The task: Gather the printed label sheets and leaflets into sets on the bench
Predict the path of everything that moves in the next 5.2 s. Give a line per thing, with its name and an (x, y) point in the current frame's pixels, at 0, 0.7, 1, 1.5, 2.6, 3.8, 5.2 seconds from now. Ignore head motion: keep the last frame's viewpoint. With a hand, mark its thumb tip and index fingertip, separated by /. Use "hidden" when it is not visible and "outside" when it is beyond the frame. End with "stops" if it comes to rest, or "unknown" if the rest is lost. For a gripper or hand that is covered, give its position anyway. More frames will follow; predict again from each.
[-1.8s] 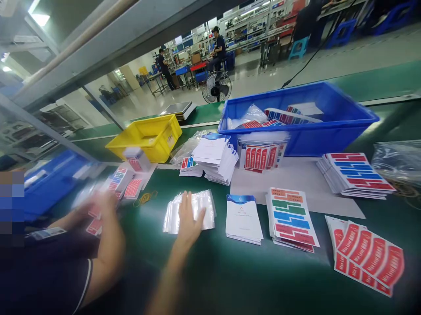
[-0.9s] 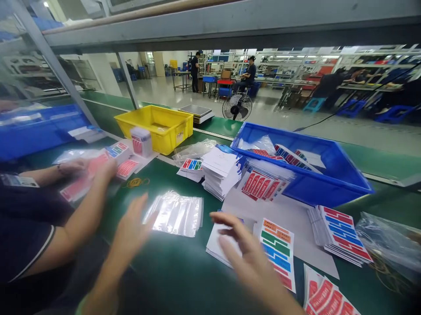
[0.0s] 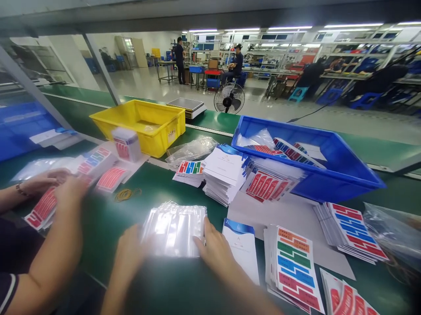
stack of clear plastic bags: (174, 231) (177, 232) (177, 234) (179, 247) (177, 273) (174, 258) (183, 241)
left hand: (153, 232)/(144, 228) (153, 233)/(152, 231) (163, 227)/(159, 217) (169, 237)/(166, 227) (160, 275)/(160, 262) (160, 266)/(162, 261) (193, 252)/(190, 226)
right hand: (198, 237)/(204, 218) (194, 239)/(203, 213) (191, 239)/(204, 210) (195, 243)/(199, 230) (196, 282)/(194, 266) (193, 264)/(188, 254) (237, 283)/(232, 258)

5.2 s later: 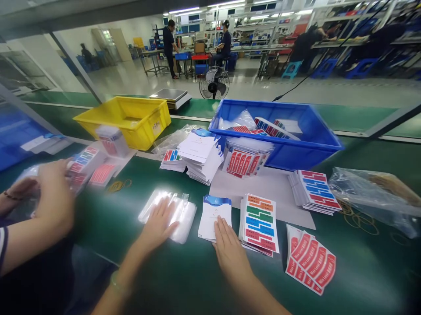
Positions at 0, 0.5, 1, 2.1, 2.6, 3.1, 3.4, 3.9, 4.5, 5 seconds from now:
white leaflet with blue header: (216, 218) (218, 223) (216, 228) (223, 267) (232, 252) (239, 264) (238, 266) (223, 277) (216, 271) (221, 274)
multicolour label sheet: (260, 222) (260, 222) (260, 222) (264, 225) (213, 254) (216, 268) (217, 271) (219, 273) (213, 271) (218, 275)
red label sheet: (312, 261) (312, 261) (312, 261) (312, 261) (312, 261) (312, 261) (351, 314) (216, 275) (212, 272) (217, 276)
right hand: (215, 241)/(211, 223) (223, 251)/(211, 236) (211, 253)/(205, 236) (272, 242)/(260, 232) outside/(236, 307) (323, 254)/(325, 245) (359, 288)/(355, 297) (235, 272)/(234, 250) (216, 269)/(213, 273) (228, 274)/(221, 274)

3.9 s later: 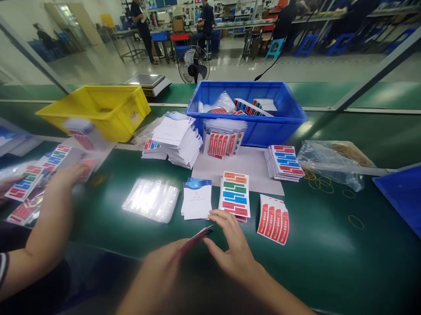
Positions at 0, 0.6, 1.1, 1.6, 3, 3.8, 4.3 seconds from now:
white leaflet with blue header: (195, 240) (192, 239) (196, 241) (203, 236) (199, 250) (208, 251) (224, 244)
multicolour label sheet: (196, 239) (193, 240) (197, 242) (203, 233) (198, 248) (207, 248) (223, 244)
red label sheet: (195, 242) (193, 240) (196, 242) (202, 239) (199, 255) (207, 256) (220, 246)
single clear plastic bag: hidden hidden (151, 200) (144, 231) (193, 241) (193, 257) (131, 245)
left hand: (185, 255)/(196, 243) (180, 244)/(184, 243) (162, 204)/(163, 208) (145, 223)/(144, 222) (205, 264)/(208, 273) (181, 258)/(179, 276) (152, 250)/(151, 257)
right hand: (208, 236)/(206, 217) (194, 237)/(192, 240) (204, 239)/(199, 240) (214, 233)/(214, 217) (208, 261)/(208, 273) (217, 256)/(214, 262) (233, 252)/(225, 239)

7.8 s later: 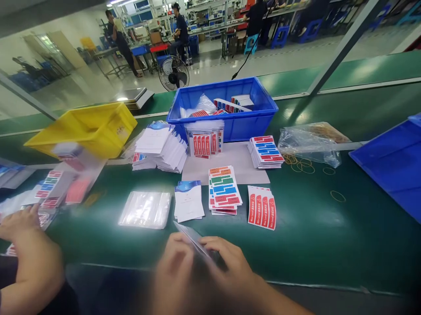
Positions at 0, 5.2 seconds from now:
red label sheet: (195, 244) (193, 169)
single clear plastic bag: (194, 243) (192, 172)
white leaflet with blue header: (189, 200) (190, 232)
multicolour label sheet: (224, 187) (223, 230)
left hand: (187, 250)/(189, 252) (187, 234)/(184, 221)
right hand: (208, 262)/(200, 249) (225, 188)/(228, 196)

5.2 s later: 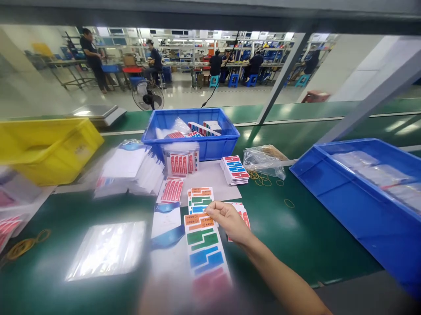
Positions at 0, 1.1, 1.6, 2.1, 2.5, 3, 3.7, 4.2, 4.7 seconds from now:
white leaflet with blue header: (170, 267) (168, 268) (169, 263) (154, 263) (142, 263) stops
multicolour label sheet: (206, 255) (186, 266) (186, 275) (201, 263) (186, 271) (185, 271) (185, 272) (178, 269) (168, 262)
red and blue label sheet with white back: hidden hidden hidden hidden (186, 274) (186, 273) (186, 275) (178, 271) (184, 305)
left hand: (167, 270)/(162, 254) (177, 275)/(176, 268) (174, 277)/(175, 266) unknown
right hand: (206, 209)/(208, 217) (192, 241)/(182, 231) (194, 250)/(185, 243) (202, 224)/(201, 224) (191, 256)/(186, 252) (190, 285)/(184, 246) (192, 272)/(187, 243) (196, 267)/(190, 244) (197, 245)/(187, 245)

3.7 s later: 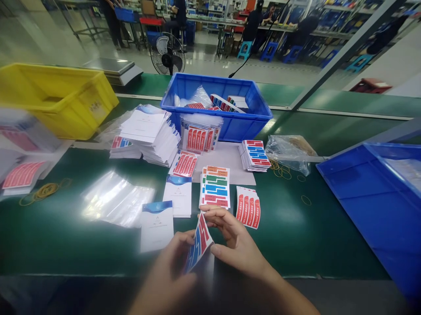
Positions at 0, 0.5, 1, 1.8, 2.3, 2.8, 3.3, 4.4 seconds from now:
multicolour label sheet: (200, 243) (193, 239) (183, 230) (188, 209) (179, 223) (188, 229) (186, 221) (122, 245)
red and blue label sheet with white back: (201, 247) (192, 241) (196, 271) (193, 256) (184, 264) (186, 258) (184, 258) (206, 257)
left hand: (197, 274)/(196, 246) (184, 264)/(181, 237) (156, 245)/(148, 233) (170, 241)/(166, 231) (161, 229)/(157, 221) (164, 234)/(161, 229) (167, 233)/(169, 232) (89, 252)/(88, 257)
right hand: (210, 246)/(205, 218) (213, 243)/(209, 220) (215, 222)/(202, 219) (213, 220)/(200, 217) (207, 228)/(195, 226) (211, 223)/(198, 223) (209, 226)/(197, 225) (207, 234)/(199, 222)

